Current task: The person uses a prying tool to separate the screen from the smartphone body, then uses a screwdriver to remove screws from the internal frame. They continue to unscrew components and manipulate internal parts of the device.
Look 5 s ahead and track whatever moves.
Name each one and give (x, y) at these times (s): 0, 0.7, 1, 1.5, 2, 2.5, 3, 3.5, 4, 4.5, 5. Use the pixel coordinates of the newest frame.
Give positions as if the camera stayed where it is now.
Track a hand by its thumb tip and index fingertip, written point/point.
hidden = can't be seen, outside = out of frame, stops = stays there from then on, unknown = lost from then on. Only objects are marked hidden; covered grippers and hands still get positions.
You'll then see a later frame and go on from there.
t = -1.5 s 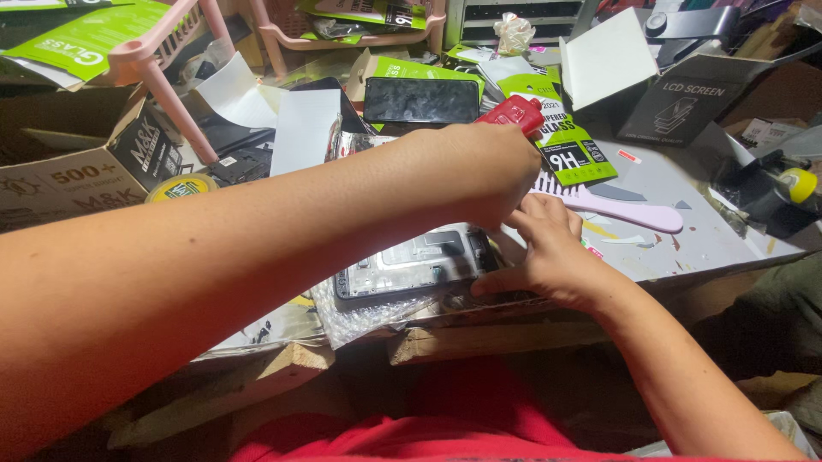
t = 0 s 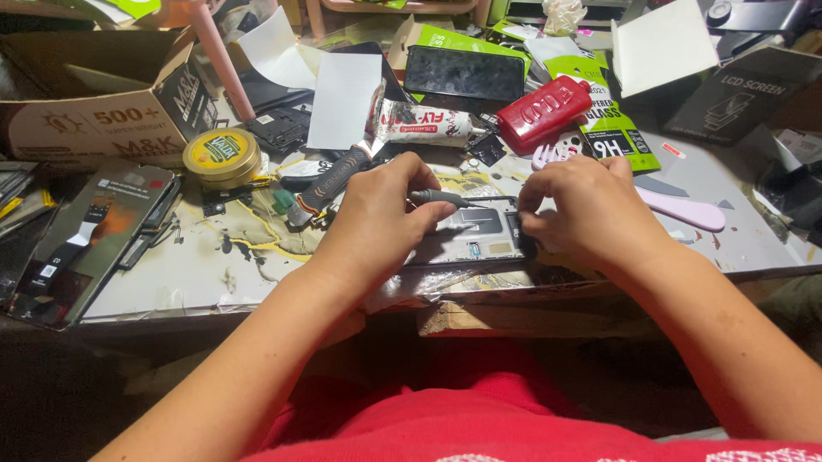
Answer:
grey precision screwdriver: (443, 199) (435, 207) (434, 206) (427, 204) (425, 204) (427, 206) (439, 202) (483, 213) (474, 198) (465, 188) (490, 205)
left hand: (450, 206)/(428, 186) (434, 220)/(411, 206) (430, 217)/(410, 205) (427, 214)/(405, 202) (428, 216)/(405, 202) (429, 215)/(407, 201) (447, 214)/(424, 196) (488, 224)/(471, 200) (475, 207)/(456, 185) (466, 199)/(448, 178) (496, 217)/(477, 192)
right hand: (526, 223)/(528, 215) (527, 216)/(539, 212) (529, 218)/(543, 214) (527, 212)/(534, 206) (527, 218)/(529, 208) (528, 223)/(538, 219) (521, 220)/(538, 217) (540, 217)/(534, 216) (507, 215)/(503, 194) (529, 196)/(516, 181) (540, 232)/(537, 221)

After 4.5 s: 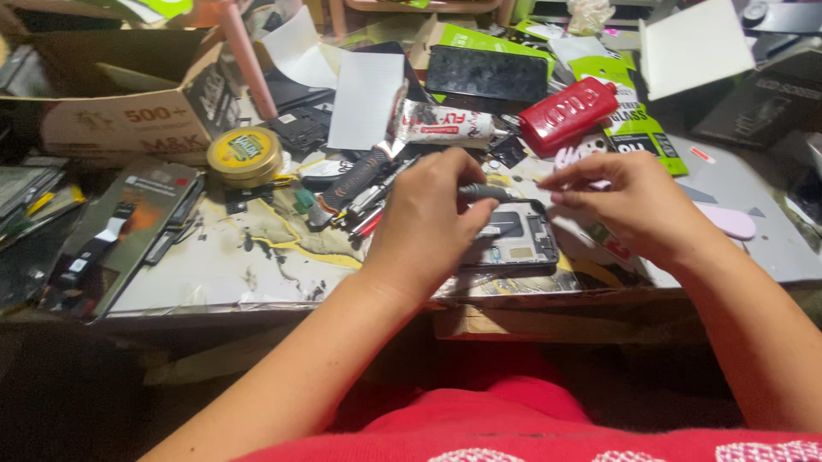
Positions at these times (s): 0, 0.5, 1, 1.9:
grey precision screwdriver: (488, 193) (513, 211) (512, 210) (483, 201)
left hand: (489, 204)/(472, 182) (518, 223)/(499, 197) (519, 218)/(498, 205) (493, 210)/(476, 197)
right hand: (552, 203)/(539, 187) (561, 240)/(559, 228) (560, 240)/(558, 227) (547, 230)/(552, 218)

